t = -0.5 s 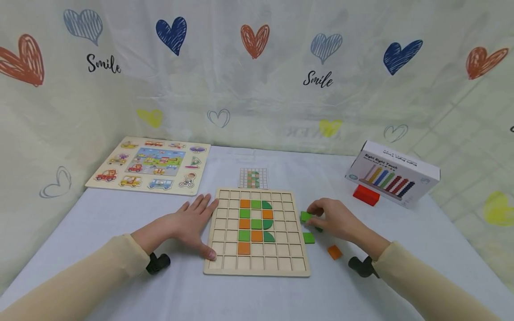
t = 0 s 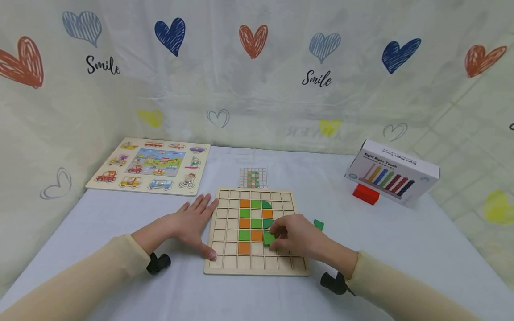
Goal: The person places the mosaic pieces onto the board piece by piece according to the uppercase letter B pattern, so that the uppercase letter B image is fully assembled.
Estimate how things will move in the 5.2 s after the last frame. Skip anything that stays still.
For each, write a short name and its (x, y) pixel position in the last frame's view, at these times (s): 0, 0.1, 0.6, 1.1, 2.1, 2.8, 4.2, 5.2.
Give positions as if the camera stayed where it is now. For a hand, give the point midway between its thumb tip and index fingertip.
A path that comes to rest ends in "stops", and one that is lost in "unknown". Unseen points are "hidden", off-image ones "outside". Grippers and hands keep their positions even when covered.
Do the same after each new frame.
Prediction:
light green square tile: (269, 239) (262, 243) (245, 259) stops
orange square tile: (334, 250) (334, 250) (334, 250) (334, 250) (334, 250) (334, 250) (330, 250) (271, 252)
right hand: (277, 243) (270, 247) (253, 265) (251, 269) (250, 265) (271, 257) (336, 253) (278, 256)

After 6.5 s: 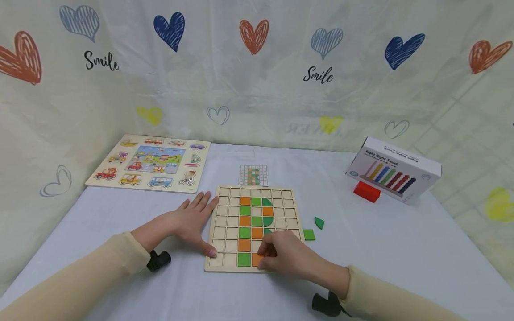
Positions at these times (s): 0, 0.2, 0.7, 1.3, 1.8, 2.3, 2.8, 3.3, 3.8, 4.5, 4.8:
light green square tile: (309, 235) (309, 235) (309, 235) (309, 235) (309, 235) (310, 236) (293, 237) (278, 242) (271, 245) stops
right hand: (265, 264) (265, 262) (267, 261) (308, 236) (320, 238) (320, 241) (303, 242) (287, 245) (281, 249) stops

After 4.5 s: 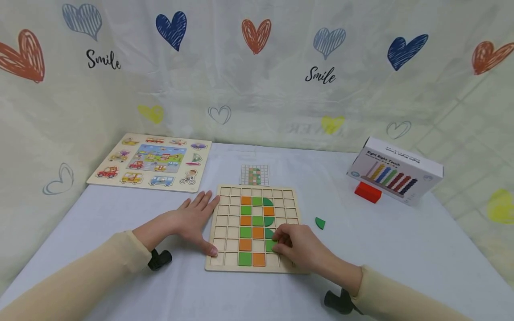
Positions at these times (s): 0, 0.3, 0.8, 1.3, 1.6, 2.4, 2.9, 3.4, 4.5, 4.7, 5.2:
dark green quarter-circle tile: (320, 223) (320, 223) (320, 223) (320, 223) (318, 223) hidden hidden (311, 232) (271, 260) stops
right hand: (279, 248) (278, 249) (296, 233) (323, 224) (322, 227) (325, 232) (329, 234) (320, 231) (281, 261) stops

